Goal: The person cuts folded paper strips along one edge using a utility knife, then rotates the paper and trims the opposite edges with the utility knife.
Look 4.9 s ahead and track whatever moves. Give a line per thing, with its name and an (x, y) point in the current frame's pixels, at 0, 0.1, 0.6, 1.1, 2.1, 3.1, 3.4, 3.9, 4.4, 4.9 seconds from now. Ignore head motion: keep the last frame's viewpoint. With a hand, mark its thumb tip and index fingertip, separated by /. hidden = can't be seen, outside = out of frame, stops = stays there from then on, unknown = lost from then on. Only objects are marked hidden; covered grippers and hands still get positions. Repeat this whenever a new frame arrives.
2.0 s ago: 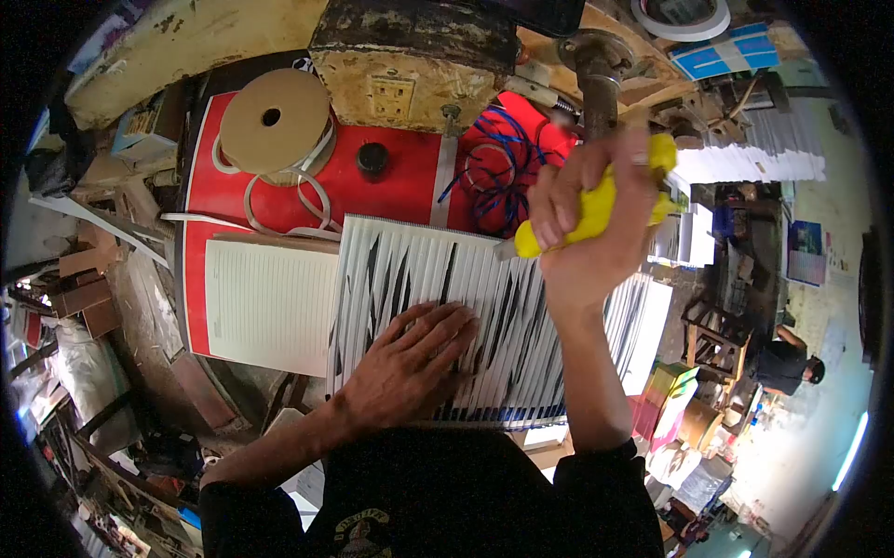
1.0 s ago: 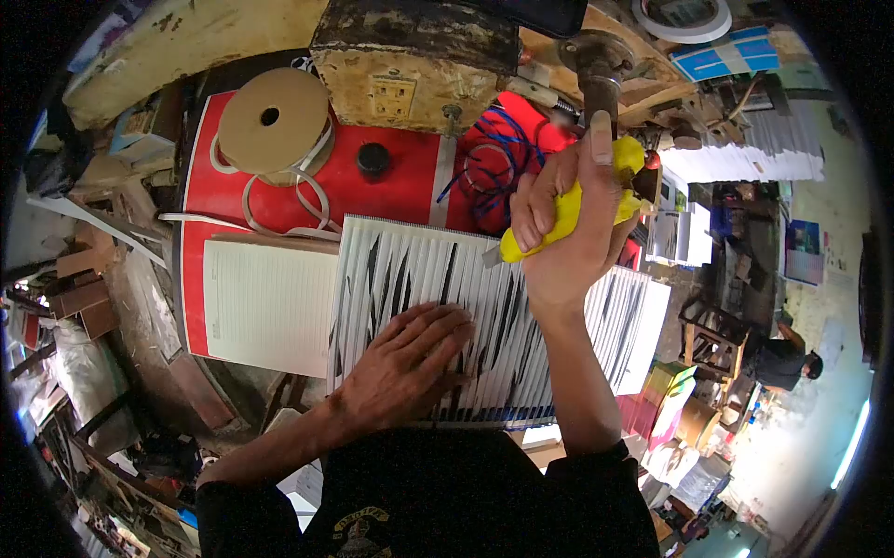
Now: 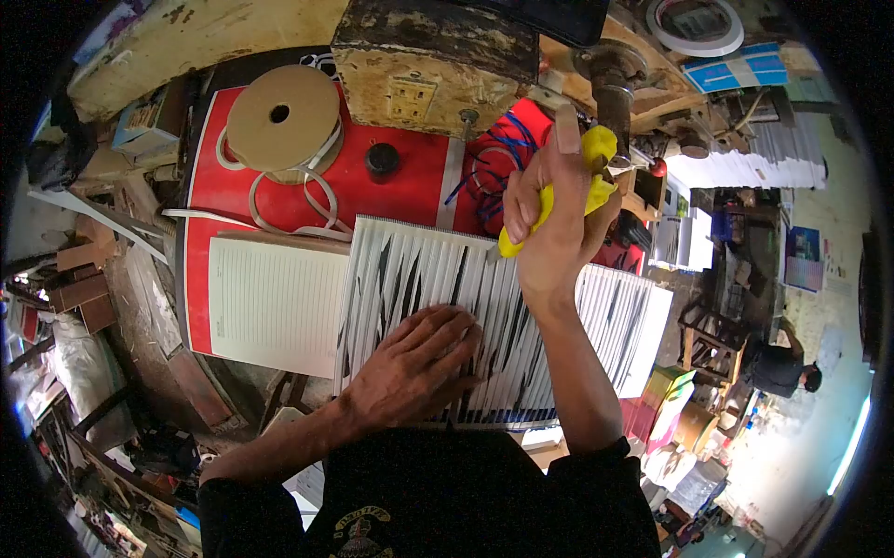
yellow utility knife: (550, 199) (548, 195) (566, 203) (556, 197) (536, 167) (554, 207) (548, 202) (527, 189) (543, 201) (541, 195)
left hand: (470, 381)/(476, 333) (469, 381)/(475, 333) (459, 377)/(471, 329) (455, 379)/(473, 330) (458, 380)/(469, 331) (455, 381)/(460, 332) stops
right hand: (555, 135)/(544, 174) (554, 125)/(541, 172) (645, 160)/(566, 167) (601, 147)/(551, 169) (501, 130)/(493, 158) (583, 152)/(546, 164) (555, 138)/(548, 160) (524, 122)/(523, 156) (572, 137)/(536, 149) (569, 138)/(540, 164)

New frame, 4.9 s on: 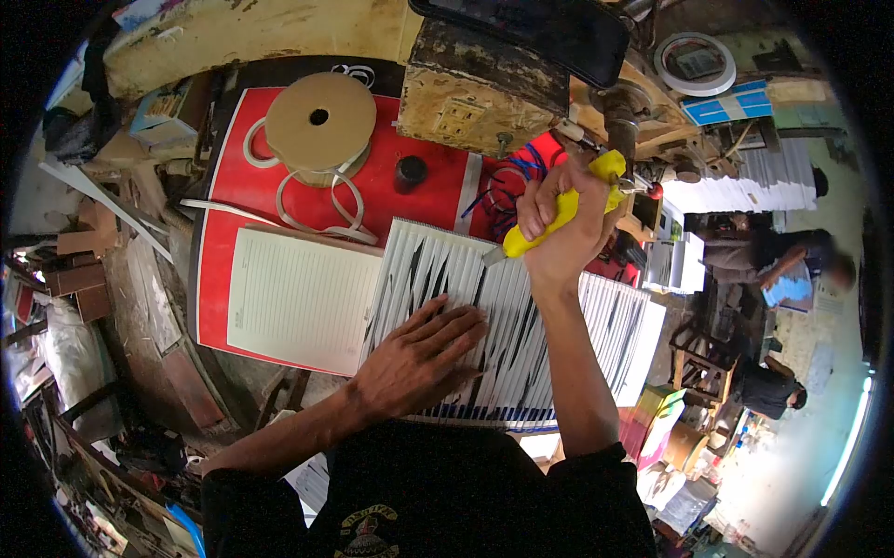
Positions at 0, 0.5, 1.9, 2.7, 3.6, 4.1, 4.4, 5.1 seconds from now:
yellow utility knife: (564, 208) (537, 185) (537, 203) (544, 210) (520, 195) (547, 202) (537, 205) (508, 187)
left hand: (473, 374)/(480, 327) (472, 375)/(482, 327) (459, 377)/(470, 322) (443, 365)/(467, 320) (453, 370)/(477, 326) (440, 365)/(472, 323) (448, 365)/(471, 321) (450, 368)/(476, 323)
right hand: (589, 162)/(564, 182) (500, 157)/(506, 171) (544, 153)/(525, 154) (567, 166)/(548, 156) (520, 149)/(509, 150) (564, 156)/(539, 170) (553, 155)/(528, 153) (494, 139)/(504, 150)

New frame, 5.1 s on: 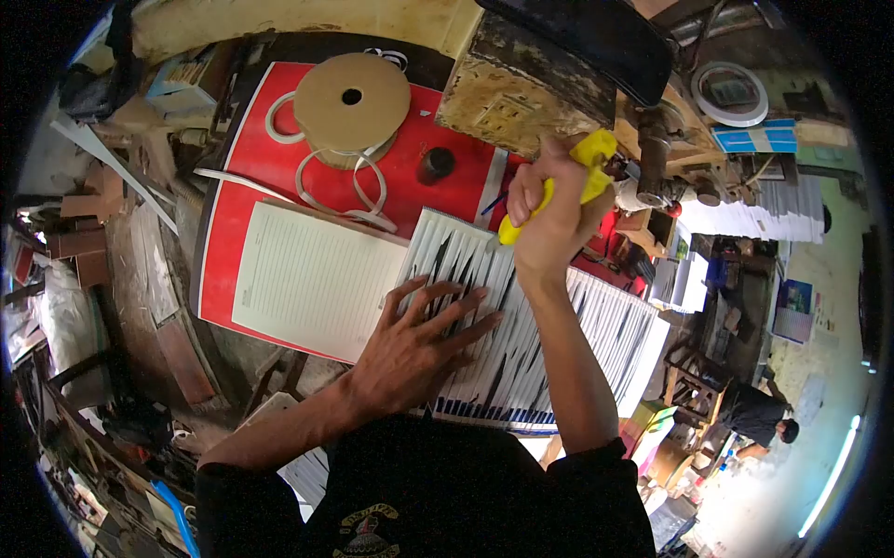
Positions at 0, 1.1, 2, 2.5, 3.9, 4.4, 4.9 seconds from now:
yellow utility knife: (549, 190) (634, 284) (521, 244) (507, 227) (497, 223) (505, 206) (499, 243)
left hand: (463, 365)/(495, 322) (533, 346)/(473, 318) stops
right hand: (541, 140)/(549, 153) (653, 304)/(633, 279) (528, 259)/(507, 237) (510, 242)/(499, 216) (497, 236)/(487, 212) (505, 222)/(500, 199) (503, 252)/(482, 235)

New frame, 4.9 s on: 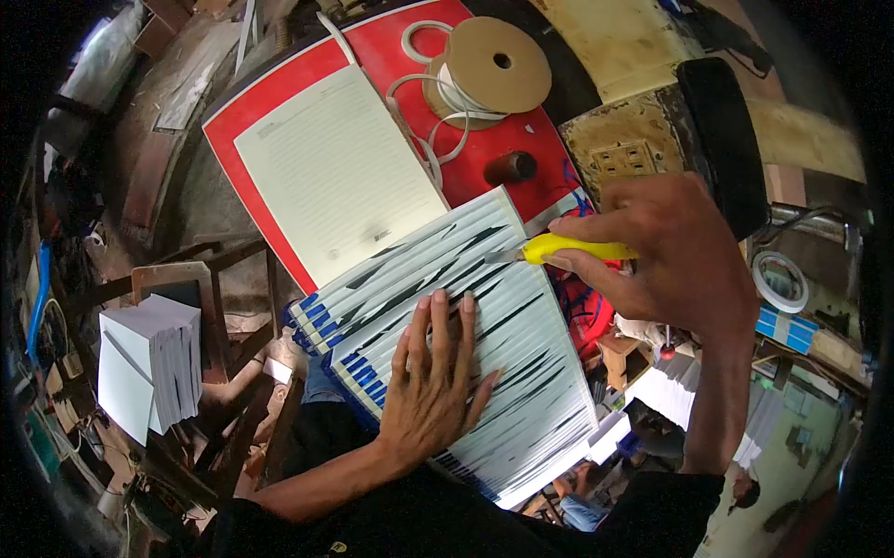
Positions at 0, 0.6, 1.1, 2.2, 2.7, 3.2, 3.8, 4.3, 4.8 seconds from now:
yellow utility knife: (573, 247) (567, 220) (564, 223) (566, 201) (591, 188) (557, 181) (580, 166) (557, 161) (683, 204)
left hand: (496, 379)/(467, 305) (491, 378)/(466, 308) (496, 377)/(467, 306) (491, 354)/(440, 273) (488, 352)/(437, 275) unknown
right hand: (570, 258)/(564, 230) (567, 230)/(572, 206) (560, 239)/(554, 212) (565, 217)/(567, 186) (587, 204)/(599, 172) (556, 196)/(556, 158) (579, 176)/(591, 141) (560, 166)/(571, 132) (678, 221)/(701, 165)

